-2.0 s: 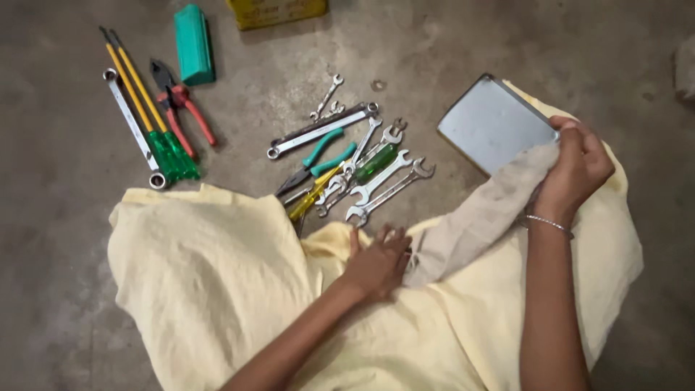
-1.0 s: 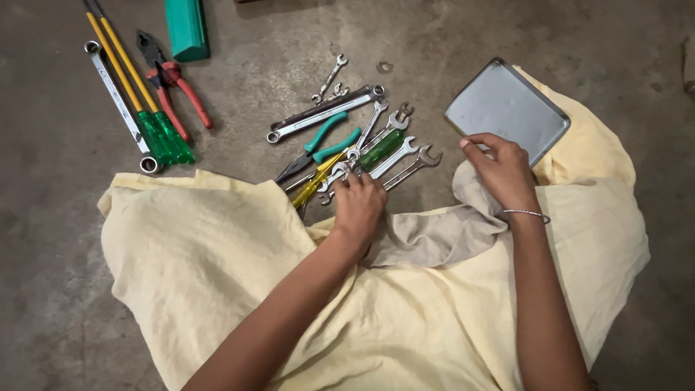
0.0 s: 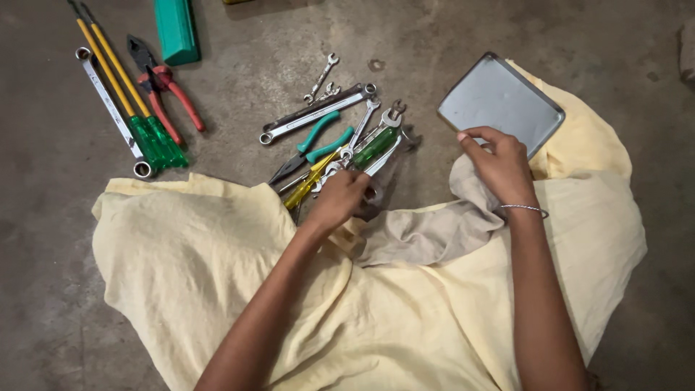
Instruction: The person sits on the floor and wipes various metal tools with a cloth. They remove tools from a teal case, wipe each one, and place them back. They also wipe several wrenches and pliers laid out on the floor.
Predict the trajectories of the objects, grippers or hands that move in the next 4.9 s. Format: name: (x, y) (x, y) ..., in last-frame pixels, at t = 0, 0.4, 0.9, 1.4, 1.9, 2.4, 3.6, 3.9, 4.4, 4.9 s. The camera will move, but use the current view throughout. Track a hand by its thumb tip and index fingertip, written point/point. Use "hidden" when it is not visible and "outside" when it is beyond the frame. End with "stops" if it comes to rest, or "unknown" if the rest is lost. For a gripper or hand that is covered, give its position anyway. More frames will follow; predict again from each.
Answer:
large double open-ended steel wrench: (389, 165) (388, 160) (415, 115) (420, 113) (425, 127) (422, 119) (417, 122) (411, 139) (393, 153) (392, 151)
grey wiping cloth: (445, 226) (445, 226) (448, 224) (445, 225) (426, 211) (390, 228) (404, 224) (410, 223) stops
left hand: (367, 177)/(374, 190) (365, 177)/(374, 175) (374, 161)/(387, 152) (375, 160)/(388, 151) (381, 167)/(390, 157) (375, 162)/(384, 152) (377, 161)/(388, 151) (381, 167)/(391, 156) (368, 164)/(378, 161) (367, 188)/(363, 166)
right hand: (462, 137)/(466, 134) (462, 138)/(467, 135) (477, 126)/(469, 124) (475, 123)/(467, 124) (441, 134)/(450, 119) (401, 183)/(385, 155) (423, 161)/(411, 133) (433, 146)/(425, 121) (420, 150)/(413, 134) (407, 150)/(407, 137)

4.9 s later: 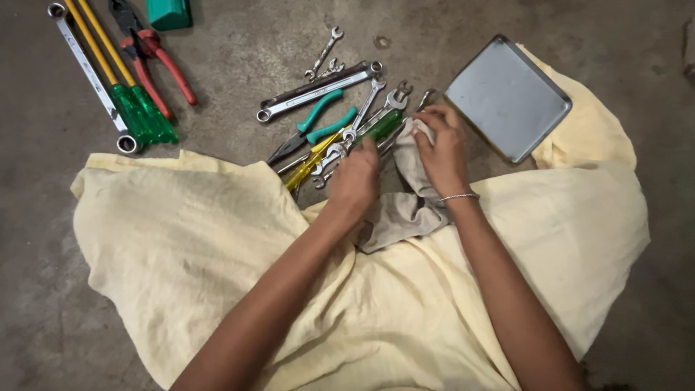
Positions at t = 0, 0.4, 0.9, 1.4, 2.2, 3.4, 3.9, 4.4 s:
large double open-ended steel wrench: (397, 133) (395, 138) (400, 138) (397, 146) (406, 131) (399, 142) (405, 141) (399, 151)
grey wiping cloth: (413, 204) (407, 211) (393, 224) (418, 208) (396, 223) (412, 212) (437, 200) (429, 204)
left hand: (370, 171)/(366, 148) (389, 173)/(384, 154) (388, 177)/(390, 173) (391, 183)/(385, 176) (385, 177)/(387, 176) (380, 170)/(383, 166) (380, 164)/(380, 148) (367, 177)/(369, 157)
right hand: (415, 133)/(416, 118) (413, 145)/(402, 121) (401, 166)/(382, 159) (422, 118)/(405, 111) (400, 153)/(383, 148) (414, 164)/(401, 158) (467, 148)/(463, 134) (439, 146)/(438, 124)

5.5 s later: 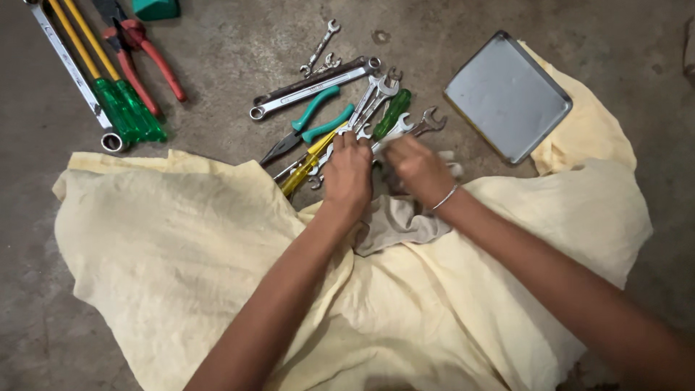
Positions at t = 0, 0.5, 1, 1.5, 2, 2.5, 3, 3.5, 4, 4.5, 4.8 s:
large double open-ended steel wrench: (413, 133) (415, 133) (394, 149) (392, 151) (393, 149) (414, 139) (394, 152) (393, 153) (393, 153) (392, 154) (388, 156)
grey wiping cloth: (396, 219) (394, 223) (427, 215) (423, 218) (413, 218) (399, 227) (408, 221) (407, 222) (407, 222) (406, 223) (402, 226)
right hand: (396, 162)/(390, 154) (396, 166)/(391, 157) (431, 141)/(428, 132) (422, 144)/(416, 136) (417, 152)/(412, 146) (396, 171)/(392, 165) (417, 150)/(414, 146) (413, 154)/(413, 150) (413, 156)/(414, 152) (411, 157)/(412, 153) (403, 160)/(402, 155)

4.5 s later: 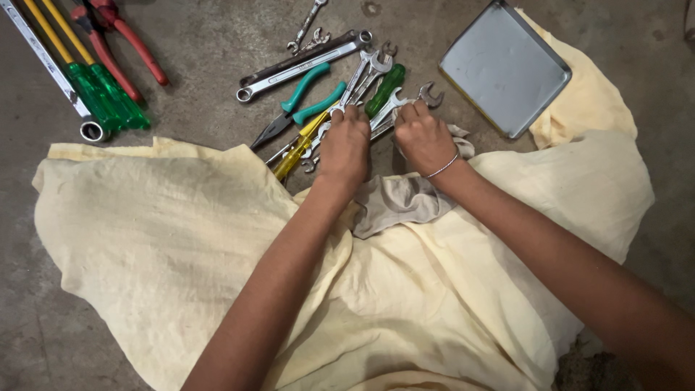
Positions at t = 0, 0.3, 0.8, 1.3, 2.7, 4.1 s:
large double open-ended steel wrench: (386, 127) (382, 130) (404, 112) (391, 119) (392, 119) (405, 86)
grey wiping cloth: (403, 199) (398, 201) (393, 204) (422, 185) (431, 177) (430, 155)
left hand: (354, 143)/(361, 124) (354, 142)/(361, 127) (359, 132)/(361, 122) (357, 133)/(361, 123) (353, 136)/(359, 123) (367, 114)/(379, 116)
right hand: (406, 130)/(406, 126) (397, 134)/(396, 128) (387, 147)/(385, 141) (431, 100)/(422, 88) (447, 94)/(451, 71) (484, 83)/(474, 73)

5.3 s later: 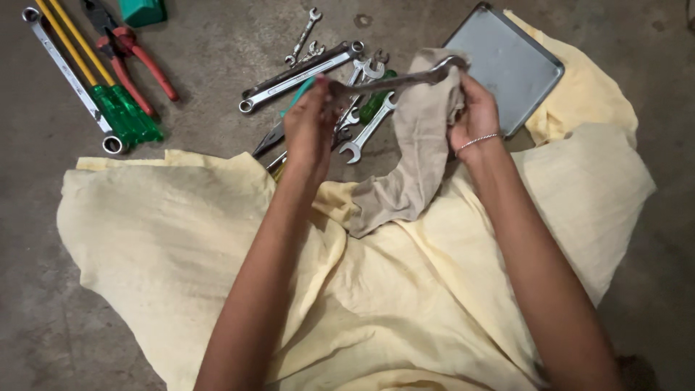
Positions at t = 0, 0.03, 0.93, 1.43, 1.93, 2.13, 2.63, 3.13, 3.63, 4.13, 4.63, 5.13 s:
large double open-ended steel wrench: (391, 83) (383, 79) (374, 97) (381, 122) (380, 115) (390, 115) (398, 112) (389, 116) (400, 123) (395, 128) (405, 121) (314, 86)
grey wiping cloth: (418, 152) (416, 152) (403, 147) (402, 168) (407, 157) (407, 162) (416, 164) (401, 167) (412, 169) (412, 162) (411, 171) (377, 167)
left hand: (319, 86)/(330, 88) (309, 80)/(320, 83) (370, 105)/(378, 107) (390, 135)/(376, 129) (378, 128)/(366, 137) (382, 134)/(364, 135) (393, 131)/(371, 131) (390, 130)/(365, 135) (395, 136)/(367, 139) (385, 128)/(371, 159) (394, 130)/(386, 155) (324, 80)/(319, 72)
right hand: (459, 71)/(443, 68) (455, 72)/(438, 68) (435, 84)/(421, 75) (416, 103)/(410, 96) (416, 89)/(414, 75) (430, 95)/(426, 75) (469, 70)/(458, 68) (432, 95)/(422, 90) (460, 79)/(458, 76) (438, 78)/(419, 63) (465, 64)/(457, 66) (393, 106)/(370, 97)

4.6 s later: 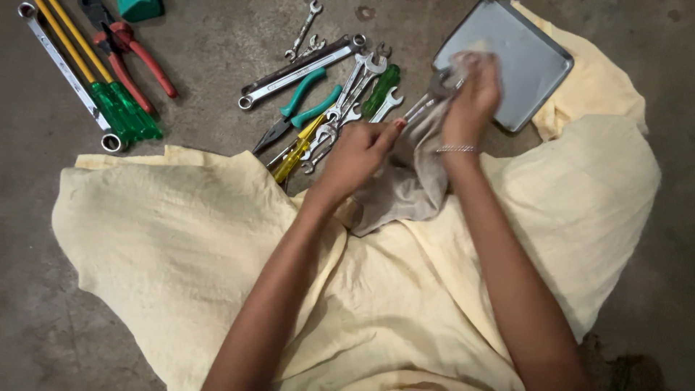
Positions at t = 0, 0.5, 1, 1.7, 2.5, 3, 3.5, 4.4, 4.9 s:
large double open-ended steel wrench: (410, 116) (316, 81) (317, 84) (356, 79) (360, 63) (394, 48) (351, 87) (378, 97) (396, 55)
grey wiping cloth: (416, 168) (381, 165) (380, 185) (385, 177) (385, 176) (387, 198) (361, 173) (387, 156) (392, 210)
left hand: (398, 126)/(391, 152) (326, 74)/(321, 66) (322, 84)/(326, 74) (337, 84)/(365, 69) (306, 87)/(365, 63) (409, 122)/(393, 50) (262, 77)/(353, 33) (355, 95)/(373, 42) (443, 152)/(405, 74)
right hand: (475, 56)/(466, 57) (398, 101)/(373, 92) (371, 125)/(362, 129) (356, 118)/(355, 76) (359, 132)/(368, 84) (397, 118)/(393, 87) (355, 141)/(344, 104) (409, 99)/(384, 80) (425, 100)/(398, 79)

